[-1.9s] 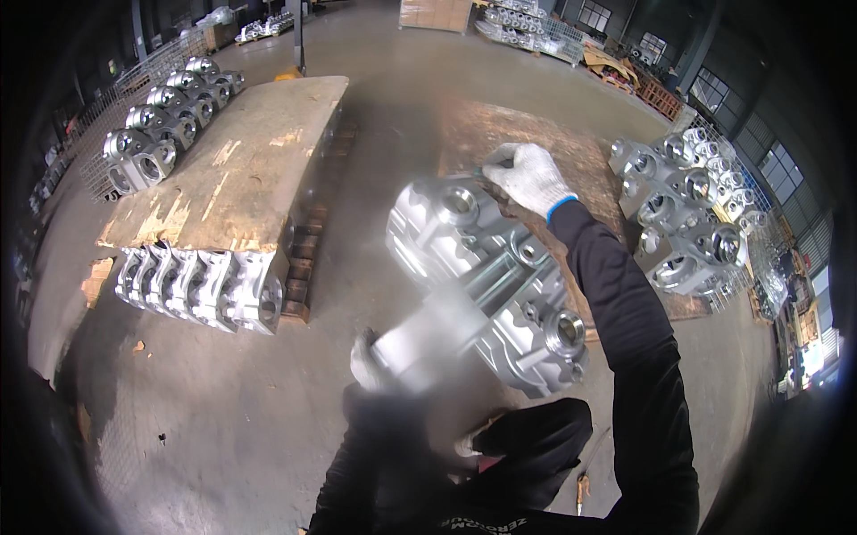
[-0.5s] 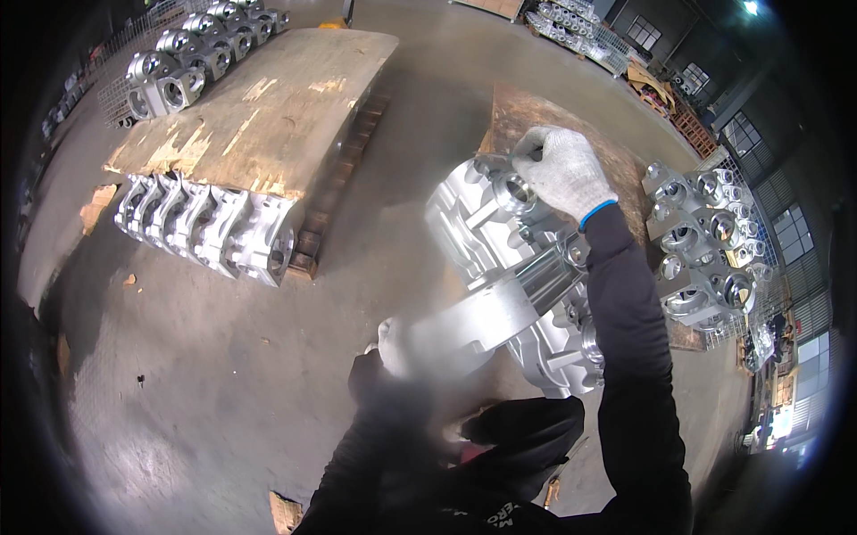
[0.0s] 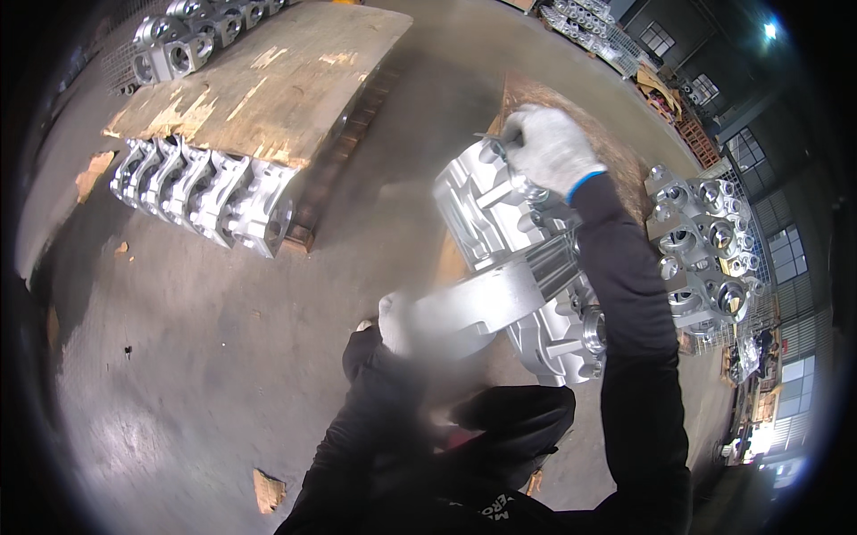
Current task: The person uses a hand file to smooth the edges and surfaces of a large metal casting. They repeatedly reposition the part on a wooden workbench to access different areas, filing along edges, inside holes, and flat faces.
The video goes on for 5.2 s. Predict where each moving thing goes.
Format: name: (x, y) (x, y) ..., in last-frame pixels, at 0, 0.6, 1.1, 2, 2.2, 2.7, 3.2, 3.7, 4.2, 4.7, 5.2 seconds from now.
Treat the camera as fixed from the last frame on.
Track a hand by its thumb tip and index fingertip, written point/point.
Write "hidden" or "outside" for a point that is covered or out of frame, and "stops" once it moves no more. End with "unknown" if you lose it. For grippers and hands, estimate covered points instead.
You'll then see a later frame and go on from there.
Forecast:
large silver metal casting: (513, 272) (508, 277) (502, 283) (498, 282) (506, 270) (518, 267) (512, 273) (518, 272) (507, 267) (502, 267) (496, 266)
hand file with dark green handle: (498, 138) (473, 142) (444, 157) (463, 126) (467, 119) (513, 142) (553, 165) (567, 194) (572, 204) hidden hidden
left hand: (408, 288)/(423, 297) (426, 290)/(432, 309) (433, 295)/(439, 308) (424, 291)/(425, 313) (430, 294)/(436, 295) (447, 307)/(432, 285) (452, 324)/(426, 292) (461, 326)/(431, 296) (404, 290)/(433, 289) (397, 282)/(415, 277) (389, 276)/(412, 276)
right hand: (515, 146)/(514, 140) (498, 150)/(491, 149) (464, 170)/(463, 165) (420, 190)/(423, 190) (488, 135)/(489, 131) (550, 141)/(549, 144) (562, 166)/(562, 167) (577, 196)/(575, 193) (579, 210)/(580, 208) (590, 208)/(588, 202) (598, 218)/(594, 213)

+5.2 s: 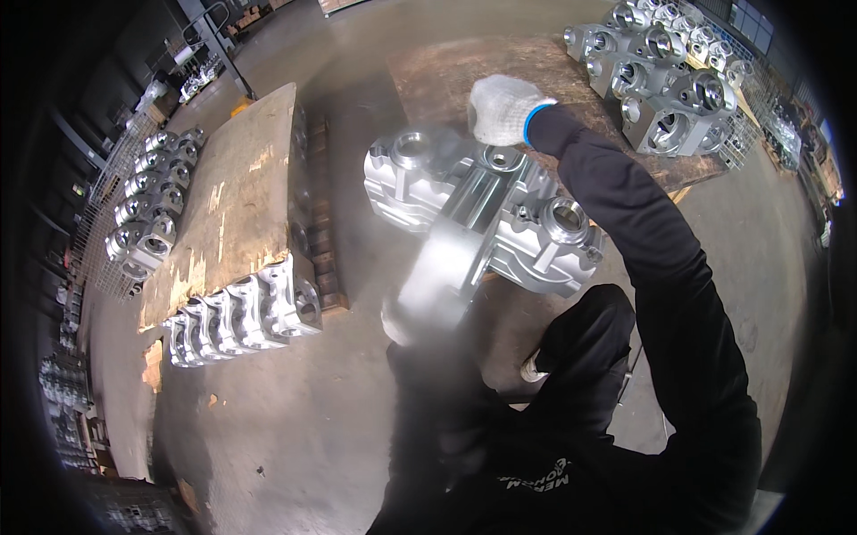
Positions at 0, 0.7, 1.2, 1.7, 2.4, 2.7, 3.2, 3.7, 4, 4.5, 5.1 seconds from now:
large silver metal casting: (466, 223) (464, 220) (462, 220) (457, 219) (453, 220) (454, 221) (444, 220) (453, 212) (489, 185) (524, 141) (507, 138)
hand file with dark green handle: hidden (521, 151) (548, 171) (574, 181) (585, 203) (594, 207) (601, 218) (602, 207) (640, 179) (648, 182) (639, 148)
left hand: (387, 289)/(407, 278) (400, 292)/(395, 287) (399, 293)/(394, 281) (385, 298)/(385, 283) (404, 296)/(381, 287) (381, 296)/(393, 278) (385, 294)/(378, 282) (390, 284)/(390, 270) (386, 202)/(382, 200) (430, 49)/(419, 67) (366, 114)/(340, 125)
right hand: (490, 128)/(488, 126) (522, 152)/(523, 148) (555, 175)/(551, 170) (575, 190)/(572, 184) (586, 210)/(583, 203) (596, 214)/(592, 208) (596, 219)/(591, 216) (602, 205)/(594, 207) (659, 214)/(645, 207) (607, 208)/(615, 204) (602, 169)/(616, 169)

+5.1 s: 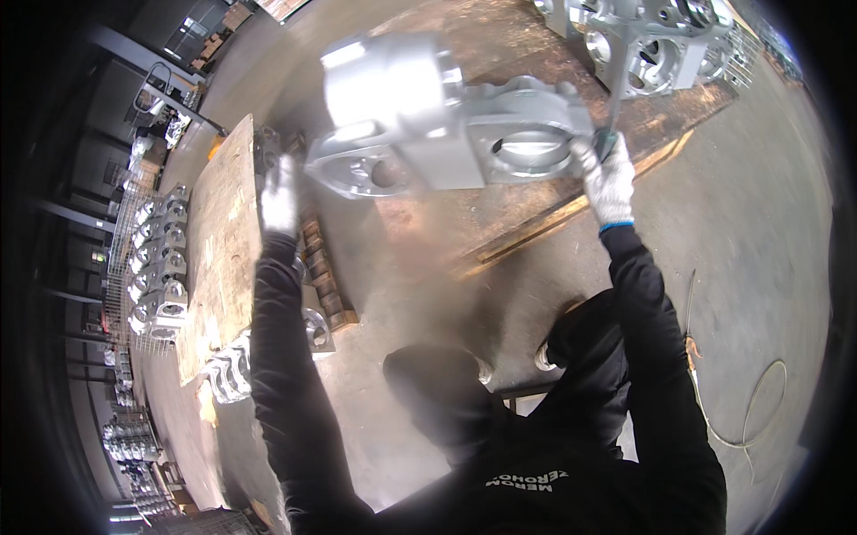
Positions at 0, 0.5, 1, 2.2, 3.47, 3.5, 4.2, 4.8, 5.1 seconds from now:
large silver metal casting: (439, 134) (459, 118) (489, 215) (464, 143) (464, 174) stops
hand file with dark green handle: (615, 100) (613, 94) (665, 159) (582, 64) (629, 131) (631, 137) (587, 97) (590, 104) (601, 108)
left hand: (284, 159)/(274, 170) (335, 171)/(345, 163) (353, 298)/(359, 283) (310, 174)/(335, 202) (394, 224)/(385, 237) (393, 225)/(386, 238) (390, 234)/(385, 241) (388, 234)/(383, 239) (394, 230)/(387, 239)
right hand: (568, 140)/(590, 134) (587, 92)/(585, 95) (644, 165)/(631, 162) (574, 76)/(586, 92) (678, 172)/(652, 142) (687, 180)/(654, 151) (623, 128)/(611, 108) (630, 136)/(613, 115) (639, 152)/(625, 127)

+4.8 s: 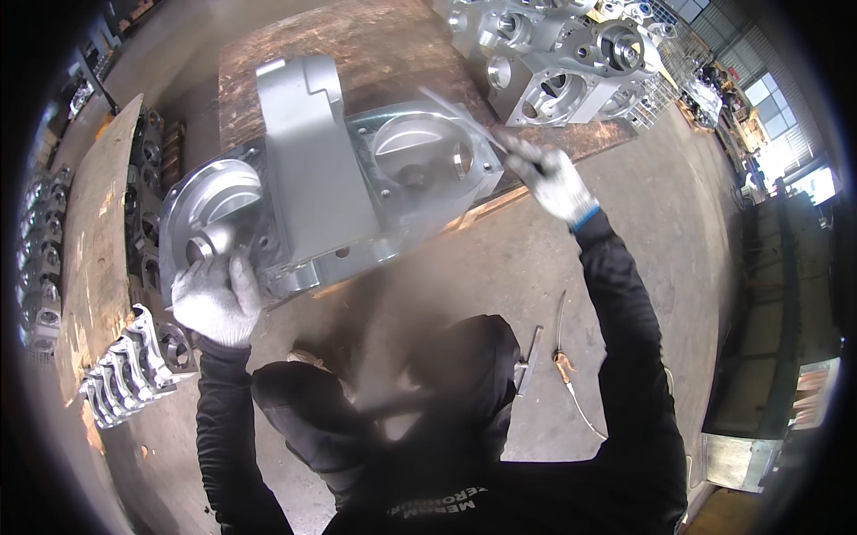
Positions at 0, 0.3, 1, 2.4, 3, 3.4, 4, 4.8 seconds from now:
hand file with dark green handle: (475, 127) (486, 133) (469, 104) (478, 150) (453, 145) (435, 153) (448, 112) (442, 116)
left hand: (237, 254)/(232, 258) (242, 250)/(236, 259) (285, 262)/(243, 262) (299, 262)/(255, 261) (287, 254)/(242, 246) (280, 256)/(236, 240) (284, 256)/(228, 236) (299, 260)/(251, 257)
right hand: (513, 163)/(498, 140) (519, 180)/(508, 154) (486, 123)/(476, 107) (501, 177)/(500, 164) (502, 163)/(475, 142) (480, 172)/(467, 155) (503, 103)/(489, 90) (443, 62)/(440, 56)

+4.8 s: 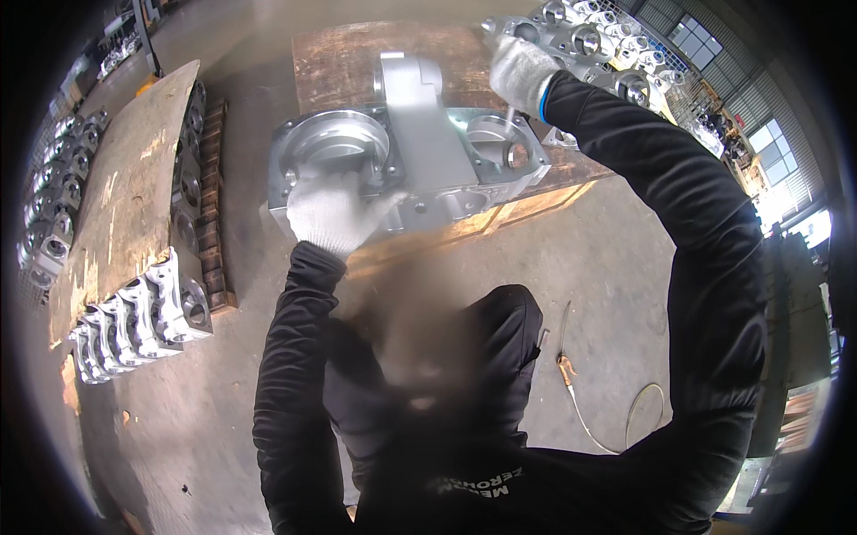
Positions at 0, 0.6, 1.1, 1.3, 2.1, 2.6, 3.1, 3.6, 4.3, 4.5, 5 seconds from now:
large silver metal casting: (427, 151) (427, 150) (426, 149) (430, 150) (416, 154) (420, 151) (422, 150) (410, 142) stops
hand file with dark green handle: (509, 123) (527, 126) (514, 132) (534, 127) (525, 154) (494, 175) (468, 188) (440, 137) (407, 184) (395, 206) (394, 203)
left hand: (406, 196)/(352, 193) (400, 195)/(361, 173) (403, 194)/(352, 184) (394, 193)/(347, 184) (378, 195)/(336, 181) (382, 189)/(337, 175) (396, 183)/(341, 183) (368, 134)/(355, 142) (358, 138)/(351, 136) (354, 158)/(346, 145) (347, 154)/(342, 146)
right hand: (516, 85)/(513, 81) (527, 99)/(518, 93) (550, 138)/(532, 126) (560, 169)/(558, 139) (524, 204)/(529, 174) (497, 221)/(503, 187) (466, 213)/(464, 189) (452, 195)/(454, 161) (418, 242)/(420, 209) (411, 259)/(410, 227) (397, 258)/(401, 222)

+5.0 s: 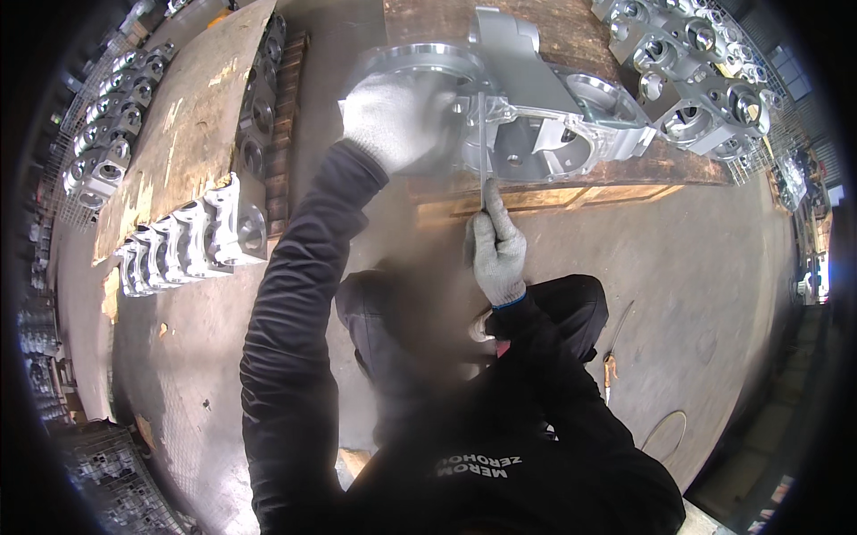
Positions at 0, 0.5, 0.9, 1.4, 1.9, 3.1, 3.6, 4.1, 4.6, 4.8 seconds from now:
large silver metal casting: (516, 104) (514, 105) (512, 105) (514, 103) (513, 108) (499, 108) (501, 115) (514, 122) (514, 127) (495, 127)
hand file with dark green handle: (483, 160) (477, 219) (466, 178) (570, 156) (517, 55) (374, 50) (338, 66) (367, 109) (341, 144) (339, 145)
left hand: (439, 98)/(433, 88) (444, 99)/(432, 90) (440, 98)/(427, 90) (450, 121)/(441, 105) (456, 153)/(443, 140) (468, 158)/(455, 126) (468, 156)/(456, 126) (468, 151)/(458, 127) (467, 170)/(453, 149) (466, 172)/(460, 134)
right hand: (477, 220)/(487, 183) (486, 265)/(486, 231) (473, 234)/(477, 201) (565, 231)/(581, 183) (538, 66)/(527, 53) (393, 51)/(391, 46) (368, 65)/(361, 62) (412, 107)/(393, 99) (398, 142)/(367, 127) (389, 153)/(356, 139)

